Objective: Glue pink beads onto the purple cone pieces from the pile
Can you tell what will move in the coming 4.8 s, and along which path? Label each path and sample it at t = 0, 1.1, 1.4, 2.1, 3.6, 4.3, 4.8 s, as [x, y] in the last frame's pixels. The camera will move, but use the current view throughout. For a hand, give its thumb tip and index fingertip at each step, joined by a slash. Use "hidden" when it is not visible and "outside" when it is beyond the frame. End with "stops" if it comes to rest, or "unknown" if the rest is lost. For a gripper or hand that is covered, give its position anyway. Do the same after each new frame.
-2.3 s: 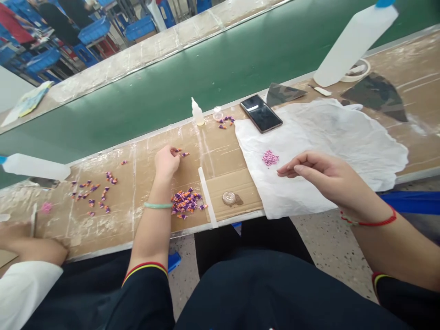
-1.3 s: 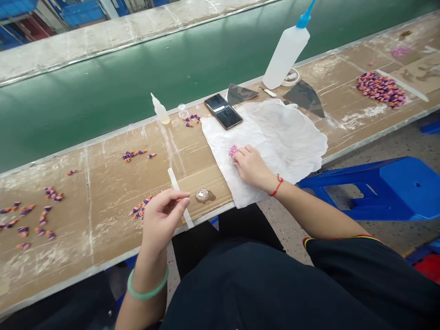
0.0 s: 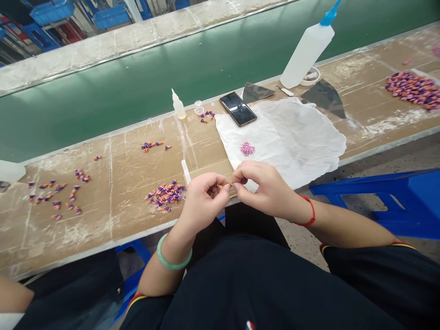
purple and orange cone piece: [221, 187] [189, 202] [188, 203] [196, 210] [196, 202] hidden hidden
tiny pink bead: [232, 184] hidden hidden [203, 207] [200, 199] hidden hidden
left hand: [230, 188]/[228, 194] [193, 204]/[190, 206] [194, 205]/[189, 205] [201, 216]/[192, 215] [203, 204]/[196, 202] [165, 150]/[170, 149] [165, 153]/[169, 152]
right hand: [237, 184]/[241, 191] [216, 189]/[222, 191] [212, 187]/[222, 191] [203, 208]/[209, 212] [219, 189]/[212, 192] [249, 165]/[247, 168] [266, 158]/[263, 160]

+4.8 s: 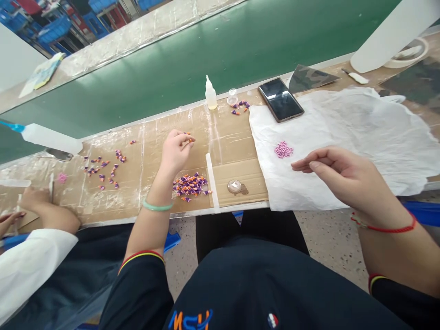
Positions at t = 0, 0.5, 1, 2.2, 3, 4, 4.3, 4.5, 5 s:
purple and orange cone piece: [191, 140] [201, 167] [214, 186] [222, 196] [257, 211] [252, 206] [252, 209] [252, 210] [207, 198]
tiny pink bead: hidden hidden hidden hidden [263, 183] [258, 192] [257, 198] [257, 199] [239, 187]
left hand: [190, 144]/[194, 143] [199, 167]/[197, 167] [213, 181]/[209, 186] [221, 194]/[218, 197] [264, 205]/[263, 189] [255, 197]/[251, 202] [255, 204]/[250, 207] [256, 205]/[249, 206] [209, 195]/[208, 195]
right hand: [307, 165]/[301, 166] [290, 159]/[283, 162] [283, 158]/[280, 161] [280, 158]/[278, 163] [268, 186]/[262, 189] [260, 192]/[258, 195] [260, 200]/[265, 208] [261, 201]/[265, 209] [247, 190]/[253, 193]

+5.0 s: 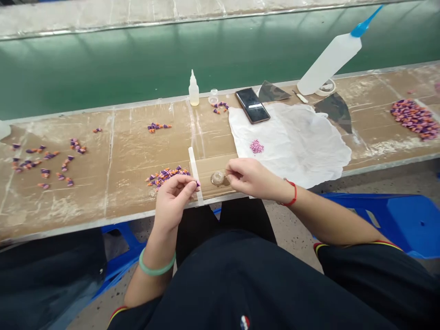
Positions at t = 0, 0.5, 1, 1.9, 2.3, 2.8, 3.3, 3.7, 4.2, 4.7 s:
purple and orange cone piece: [197, 184] [194, 194] [200, 194] [208, 199] [208, 197] [204, 192] [181, 173] hidden hidden hidden
purple and orange cone piece: [167, 126] [167, 126] [167, 126] [167, 126] [167, 126] [167, 126] [167, 126] [167, 128] [176, 125] [193, 159]
tiny pink bead: [225, 176] [221, 180] [215, 185] [213, 199] [212, 197] [209, 189] hidden hidden hidden hidden
left hand: [198, 182]/[195, 185] [197, 196]/[192, 195] [202, 198]/[196, 197] [213, 205]/[206, 204] [213, 203]/[205, 200] [215, 196]/[206, 193] [181, 170]/[181, 169] [165, 128]/[169, 129] [174, 130]/[175, 128] [193, 155]/[189, 159]
right hand: [232, 179]/[238, 180] [218, 177]/[227, 180] [216, 186]/[221, 188] [215, 199]/[221, 204] [217, 196]/[221, 204] [229, 180]/[224, 184] [256, 162]/[252, 165] [258, 162]/[256, 165] [267, 159]/[261, 160] [256, 156]/[255, 159]

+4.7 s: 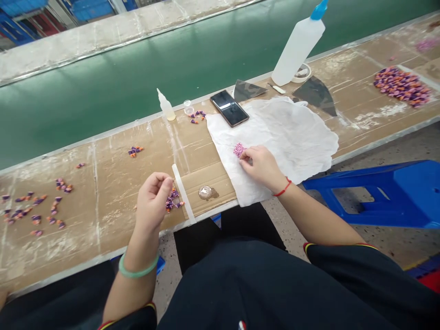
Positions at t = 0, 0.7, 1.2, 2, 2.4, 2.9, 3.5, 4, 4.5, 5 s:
purple and orange cone piece: [170, 183] [207, 219] [206, 229] [210, 203] [206, 213] [191, 216] [176, 219] [171, 219] [180, 225] [181, 228]
tiny pink bead: hidden [222, 181] [214, 192] [212, 194] [211, 203] [209, 204] hidden hidden [197, 213] [198, 214]
left hand: [172, 178]/[169, 182] [210, 205]/[208, 189] [213, 212]/[215, 197] [210, 199]/[210, 205] [211, 208]/[209, 215] [205, 207]/[203, 209] [186, 218]/[183, 215] [184, 219]/[179, 216] [193, 224]/[187, 222] [194, 227]/[188, 225]
right hand: [242, 160]/[241, 163] [222, 179]/[226, 184] [219, 193]/[211, 195] [212, 194]/[212, 197] [216, 203]/[220, 209] [213, 205]/[215, 210] [208, 190]/[214, 192] [204, 191]/[214, 193] [194, 214]/[200, 215] [199, 213]/[203, 218]

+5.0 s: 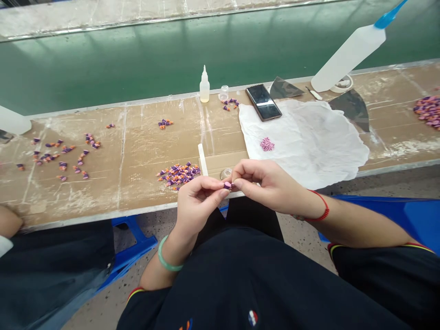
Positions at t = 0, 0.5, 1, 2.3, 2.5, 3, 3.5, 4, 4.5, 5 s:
purple and orange cone piece: hidden hidden hidden [158, 128] [158, 128] [161, 128] [199, 152] [241, 172] [229, 191] [232, 193]
left hand: [233, 191]/[223, 191] [233, 192]/[223, 189] [232, 190]/[223, 189] [158, 135]/[159, 130] [159, 132]/[160, 127] [166, 127]/[162, 122] [202, 145]/[197, 158] [243, 168]/[233, 172] [228, 191]/[221, 192] [230, 190]/[222, 193]
right hand: [233, 183]/[236, 189] [237, 185]/[237, 191] [236, 185]/[236, 191] [265, 154]/[258, 159] [268, 154]/[262, 159] [274, 150]/[267, 156] [270, 157]/[260, 158] [246, 174]/[234, 170] [274, 155]/[272, 157] [267, 153]/[262, 155]

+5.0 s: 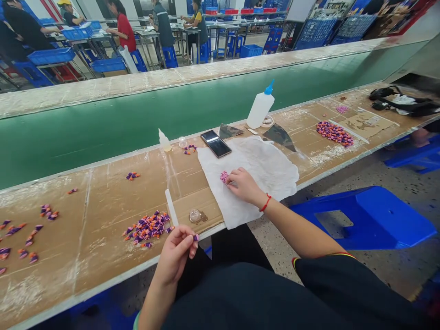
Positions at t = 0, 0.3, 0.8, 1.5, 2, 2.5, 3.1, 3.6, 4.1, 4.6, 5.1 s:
purple and orange cone piece: [196, 238] [196, 239] [198, 238] [201, 237] [218, 230] [217, 224] [216, 225] [199, 234] [185, 241] [181, 245] [177, 239]
tiny pink bead: hidden hidden hidden hidden [215, 206] [217, 210] [217, 215] [214, 223] [201, 213] [197, 215] [193, 217]
left hand: [193, 236]/[191, 238] [193, 236]/[192, 238] [198, 234]/[195, 237] [201, 232]/[200, 237] [214, 224]/[216, 207] [219, 217]/[218, 214] [215, 222]/[215, 229] [212, 227]/[212, 234] [187, 240]/[183, 244] [185, 247]/[181, 246] [180, 242]/[177, 242]
right hand: [229, 185]/[227, 187] [228, 186]/[228, 187] [229, 185]/[228, 188] [227, 187]/[228, 191] [216, 207]/[218, 210] [218, 210]/[220, 214] [217, 213]/[217, 216] [217, 224]/[220, 229] [205, 213]/[209, 215] [198, 215]/[204, 218] [192, 218]/[201, 221]

